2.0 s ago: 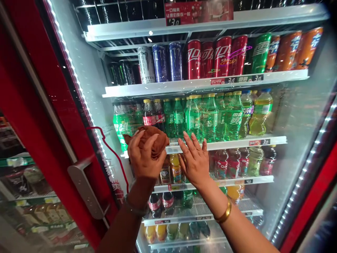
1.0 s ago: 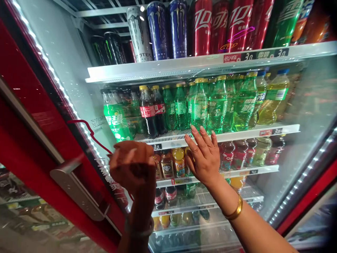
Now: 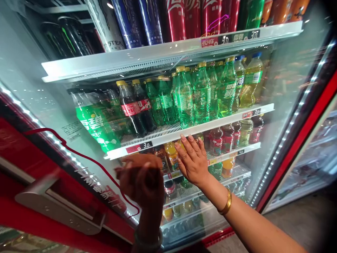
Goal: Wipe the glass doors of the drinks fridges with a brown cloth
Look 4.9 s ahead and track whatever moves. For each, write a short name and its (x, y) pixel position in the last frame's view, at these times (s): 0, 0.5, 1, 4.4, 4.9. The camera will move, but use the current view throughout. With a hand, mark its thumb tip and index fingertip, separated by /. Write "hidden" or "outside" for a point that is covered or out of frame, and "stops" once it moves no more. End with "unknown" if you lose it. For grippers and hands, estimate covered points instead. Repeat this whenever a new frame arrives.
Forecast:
brown cloth: (143, 166) (155, 166) (166, 164) (207, 150) (220, 138)
left hand: (158, 168)/(150, 163) (166, 169)/(164, 166) (176, 168)/(174, 165) (217, 154)/(222, 148) unknown
right hand: (178, 158)/(176, 144) (180, 160)/(176, 146) (182, 159)/(177, 145) (228, 145)/(223, 133) (249, 135)/(248, 123)

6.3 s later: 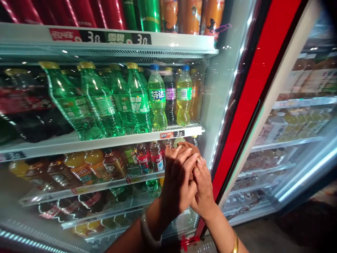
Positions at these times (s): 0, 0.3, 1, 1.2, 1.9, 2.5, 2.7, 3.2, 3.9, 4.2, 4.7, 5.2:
brown cloth: (185, 152) (191, 164) (191, 166) (195, 177) (161, 175) (162, 177) (142, 193) (124, 195) (123, 188) (98, 201) (95, 199) (113, 188)
left hand: (188, 174)/(194, 157) (200, 202)/(197, 173) (171, 194)/(162, 172) (164, 183)/(155, 169) (143, 183)/(136, 172) (130, 190)/(119, 179) (126, 192)/(110, 182) (108, 197)/(91, 189) (93, 204)/(70, 196) (88, 208)/(69, 199) (86, 212)/(67, 200) (86, 207)/(91, 185)

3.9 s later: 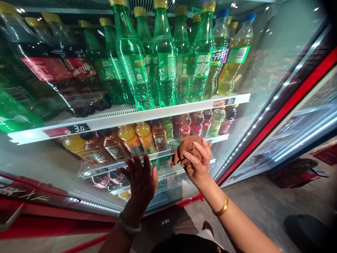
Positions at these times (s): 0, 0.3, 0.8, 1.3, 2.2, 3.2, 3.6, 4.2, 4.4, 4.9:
brown cloth: (189, 150) (165, 162) (165, 159) (172, 152) (168, 173) (164, 185) (166, 186) (128, 191) (134, 184) (131, 189)
left hand: (154, 167)/(146, 158) (150, 171)/(145, 161) (153, 172)/(145, 161) (154, 168)/(145, 153) (146, 181)/(141, 174) (153, 184)/(152, 185) (154, 184)/(152, 183) (119, 190)/(110, 181) (114, 189)/(103, 183) (108, 191)/(101, 190)
right hand: (185, 160)/(180, 156) (165, 170)/(156, 172) (160, 175)/(158, 174) (178, 175)/(166, 170) (162, 179)/(156, 184) (161, 193)/(156, 193) (164, 192)/(161, 188) (128, 197)/(123, 192) (130, 192)/(125, 187) (126, 195)/(123, 193)

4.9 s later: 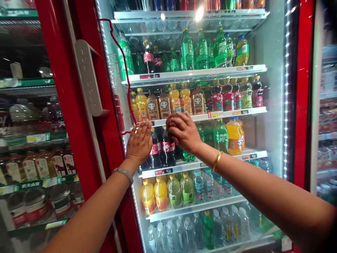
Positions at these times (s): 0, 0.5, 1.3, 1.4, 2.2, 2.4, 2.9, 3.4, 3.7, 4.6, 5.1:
brown cloth: (174, 126) (157, 137) (163, 126) (154, 135) (170, 116) (151, 134) (153, 138) (156, 128) (173, 127) (162, 128) (163, 136)
left hand: (150, 137)/(150, 121) (145, 138)/(141, 121) stops
right hand: (168, 134)/(165, 130) (154, 143)/(151, 138) (157, 135)/(155, 129) (153, 142)/(150, 136) (163, 125)/(162, 120) (151, 141)/(147, 137) (154, 148)/(151, 142) (157, 140)/(154, 134) (169, 137)/(166, 131) (157, 139)/(154, 132) (158, 144)/(155, 138)

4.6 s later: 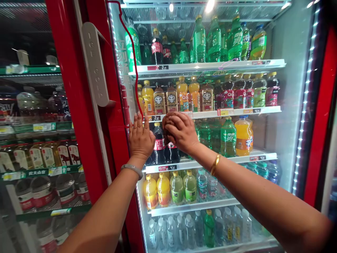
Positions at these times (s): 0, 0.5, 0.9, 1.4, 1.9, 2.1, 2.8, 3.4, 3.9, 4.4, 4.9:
brown cloth: (170, 123) (170, 131) (177, 125) (182, 133) (177, 137) (162, 134) (174, 144) (165, 151) (173, 143) (191, 132) (207, 129)
left hand: (150, 133)/(146, 115) (150, 133)/(147, 115) (150, 133)/(147, 115) (150, 132)/(146, 115) (153, 139)/(148, 122) (153, 142)/(149, 127) (152, 144)/(150, 129) (152, 143)/(150, 129) (153, 143)/(150, 128) (178, 141)/(174, 124) (195, 139)/(193, 124)
right hand: (164, 134)/(161, 127) (164, 140)/(162, 133) (171, 137)/(169, 129) (178, 145)/(175, 138) (172, 148)/(170, 140) (160, 145)/(157, 138) (170, 152)/(168, 144) (165, 162)/(161, 155) (173, 153)/(170, 146) (191, 142)/(188, 136) (205, 138)/(202, 132)

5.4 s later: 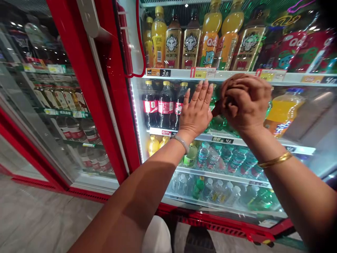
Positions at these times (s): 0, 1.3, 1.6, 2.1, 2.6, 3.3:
brown cloth: (232, 97) (222, 110) (231, 103) (241, 104) (238, 115) (228, 155)
left hand: (206, 108)/(210, 87) (207, 109)/(211, 88) (213, 115)/(215, 90) (244, 126)/(266, 104) (237, 133)/(252, 126) (227, 162)/(238, 160)
right hand: (220, 108)/(224, 98) (216, 118)/(217, 106) (230, 110)/(236, 90) (234, 123)/(252, 102) (244, 140)/(250, 125) (231, 167)/(242, 156)

